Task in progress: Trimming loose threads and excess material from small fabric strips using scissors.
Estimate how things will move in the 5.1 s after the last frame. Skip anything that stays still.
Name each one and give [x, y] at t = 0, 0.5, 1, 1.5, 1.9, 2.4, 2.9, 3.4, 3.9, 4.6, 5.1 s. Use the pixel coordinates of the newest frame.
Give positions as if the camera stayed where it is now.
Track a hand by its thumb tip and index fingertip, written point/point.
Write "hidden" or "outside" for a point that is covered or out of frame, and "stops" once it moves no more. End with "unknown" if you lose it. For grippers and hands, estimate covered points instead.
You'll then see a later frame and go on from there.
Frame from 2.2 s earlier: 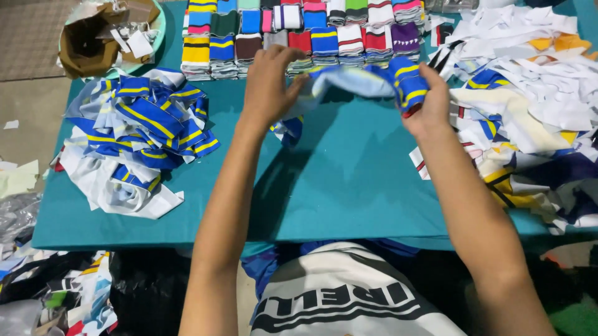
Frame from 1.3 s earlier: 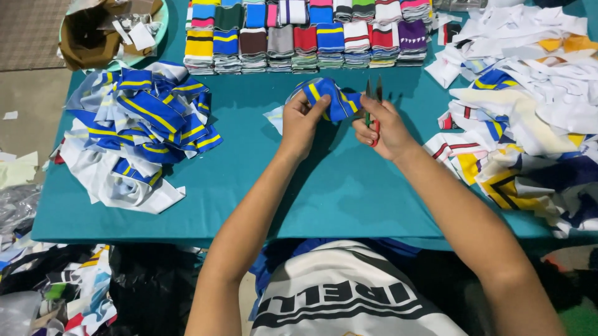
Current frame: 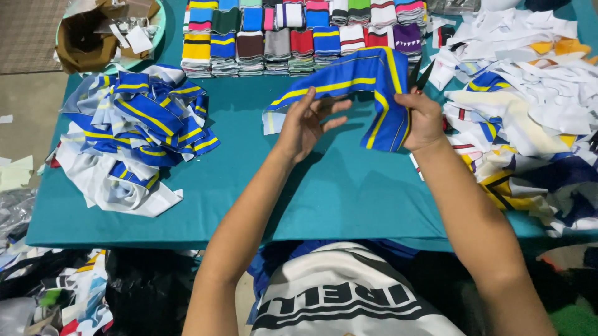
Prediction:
blue fabric strip with yellow stripes: [355, 77] [345, 110] [337, 113] [335, 110] [335, 112] [339, 115] [339, 119] [338, 118] [339, 118] [342, 107] [342, 123]
red-handled thread snips: [417, 86] [376, 100] [384, 101] [381, 100] [375, 102] [382, 102] [377, 104] [371, 112] [389, 127] [381, 107] [371, 113]
left hand: [313, 85]/[340, 101] [343, 102]/[333, 122] [348, 109]/[348, 115] [328, 102]/[297, 65] [330, 101]/[324, 78] [339, 105]/[341, 95] [343, 112]/[345, 100] [332, 101]/[338, 78] [308, 92]/[317, 71] [323, 100]/[329, 89] [350, 110]/[341, 127]
right hand: [395, 101]/[386, 78] [353, 106]/[351, 100] [358, 97]/[360, 100] [349, 99]/[353, 95] [345, 103]/[349, 98] [355, 98]/[359, 94] [345, 99]/[350, 101] [344, 121]/[348, 123] [372, 155]/[359, 145] [359, 122]/[369, 126] [350, 128]/[361, 132]

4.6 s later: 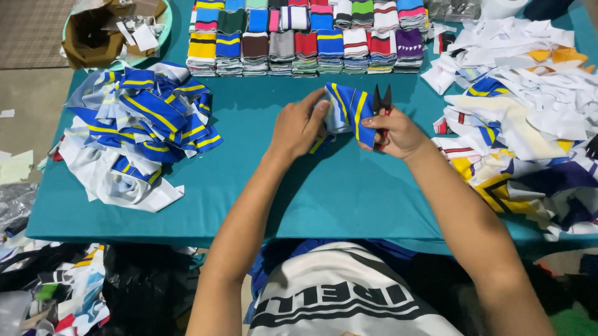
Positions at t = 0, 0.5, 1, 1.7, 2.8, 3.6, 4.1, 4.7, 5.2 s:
blue fabric strip with yellow stripes: [344, 110] [343, 125] [342, 119] [338, 118] [324, 105] [323, 100] [327, 101] stops
red-handled thread snips: [382, 110] [372, 116] [381, 107] [375, 108] [360, 105] [349, 122] stops
left hand: [326, 102]/[331, 92] [352, 113]/[342, 129] [347, 96]/[339, 115] [339, 107]/[337, 89] [324, 98]/[318, 77] [336, 109]/[326, 73] [338, 112]/[328, 73] [337, 110]/[324, 71] [343, 116]/[331, 72]
right hand: [361, 125]/[370, 129] [351, 131]/[362, 134] [358, 119]/[373, 128] [350, 110]/[364, 130] [350, 106]/[347, 108] [346, 106]/[335, 121] [347, 104]/[342, 126] stops

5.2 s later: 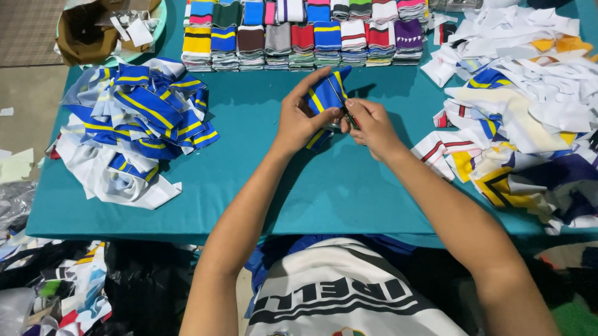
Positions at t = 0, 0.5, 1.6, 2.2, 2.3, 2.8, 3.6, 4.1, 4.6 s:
left hand: [341, 111]/[328, 66] [339, 109]/[325, 65] [338, 110]/[324, 64] [339, 113]/[326, 65] [341, 116]/[329, 65] [343, 116]/[330, 65] [346, 120]/[337, 69] [350, 125]/[341, 70] [341, 116]/[325, 60]
right hand: [347, 99]/[339, 119] [349, 101]/[337, 110] [346, 101]/[336, 105] [347, 102]/[336, 106] [348, 102]/[338, 105] [349, 101]/[339, 105] [350, 99]/[342, 108] [351, 100]/[342, 108] [359, 92]/[349, 102]

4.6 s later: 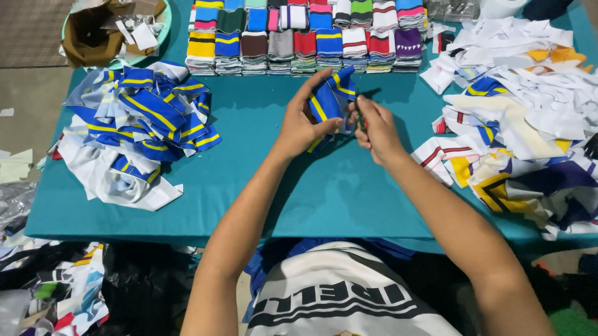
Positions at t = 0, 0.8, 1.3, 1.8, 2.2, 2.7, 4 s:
blue fabric strip with yellow stripes: [330, 101] [338, 104] [351, 97] [327, 105] [319, 106] [328, 117] [335, 116]
red-handled thread snips: [360, 116] [362, 115] [405, 95] [373, 110] [375, 107] [368, 110] [378, 103]
left hand: [342, 122]/[327, 67] [355, 126]/[340, 75] [329, 97]/[324, 102] [335, 96]/[341, 114] [333, 101]/[321, 110] [333, 97]/[325, 119] [335, 110]/[333, 78]
right hand: [359, 98]/[350, 108] [341, 130]/[351, 129] [371, 101]/[373, 91] [344, 119]/[361, 120] [349, 113]/[352, 102] [345, 116]/[349, 113] [353, 107]/[353, 94]

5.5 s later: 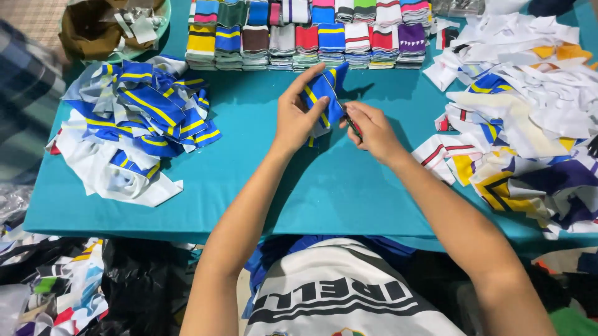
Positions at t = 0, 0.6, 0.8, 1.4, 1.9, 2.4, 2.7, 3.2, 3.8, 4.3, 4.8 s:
blue fabric strip with yellow stripes: [323, 98] [333, 104] [333, 102] [333, 102] [335, 104] [338, 108] [339, 110] [340, 109] [340, 110] [338, 106] [330, 107]
red-handled thread snips: [350, 120] [359, 121] [358, 118] [357, 118] [359, 118] [360, 117] [360, 118] [360, 117] [359, 117] [361, 118] [376, 101]
left hand: [327, 97]/[323, 62] [344, 113]/[338, 70] [344, 111]/[334, 67] [344, 113]/[335, 66] [346, 115]/[335, 66] [350, 121]/[342, 68] [352, 124]/[346, 71] [350, 125]/[344, 71] [354, 130]/[349, 73] [349, 122]/[339, 65] [362, 140]/[359, 78]
right hand: [349, 107]/[335, 111] [353, 104]/[345, 110] [353, 104]/[345, 111] [351, 104]/[343, 111] [353, 103]/[346, 108] [352, 101]/[347, 107] [352, 100]/[347, 108] [353, 99]/[349, 108] [353, 100]/[350, 115] [355, 99]/[350, 113] [347, 105]/[358, 97]

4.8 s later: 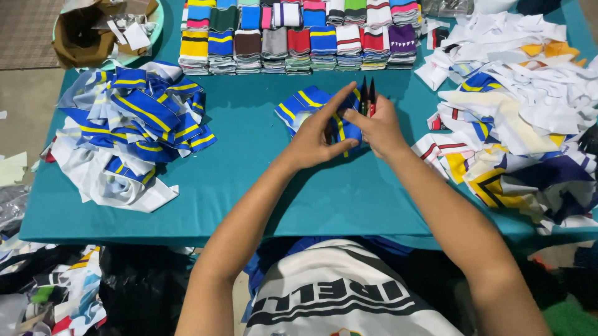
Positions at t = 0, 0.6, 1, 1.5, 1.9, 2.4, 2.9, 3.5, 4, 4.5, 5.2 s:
blue fabric strip with yellow stripes: [322, 110] [334, 85] [353, 92] [343, 128] [343, 123] [329, 127] [325, 126] [328, 123] [327, 123] [317, 114] [316, 107]
red-handled thread snips: [368, 103] [384, 97] [445, 75] [367, 101] [381, 79] [362, 104] [369, 103] [375, 102] [371, 99] [350, 97] [341, 114]
left hand: [355, 142]/[350, 81] [360, 136]/[336, 82] [338, 117]/[335, 98] [348, 115]/[361, 127] [349, 125]/[344, 176] [334, 93]/[336, 109] [337, 101]/[326, 108] [331, 96]/[325, 68] [329, 99]/[328, 78] [313, 87]/[311, 64] [325, 99]/[307, 56]
right hand: [339, 108]/[351, 99] [363, 96]/[375, 111] [436, 88]/[437, 91] [336, 113]/[350, 115] [339, 74]/[362, 85] [338, 99]/[359, 113] [345, 99]/[352, 109] [350, 96]/[350, 91] [347, 98]/[343, 94] [348, 101]/[337, 94] [343, 101]/[345, 120]

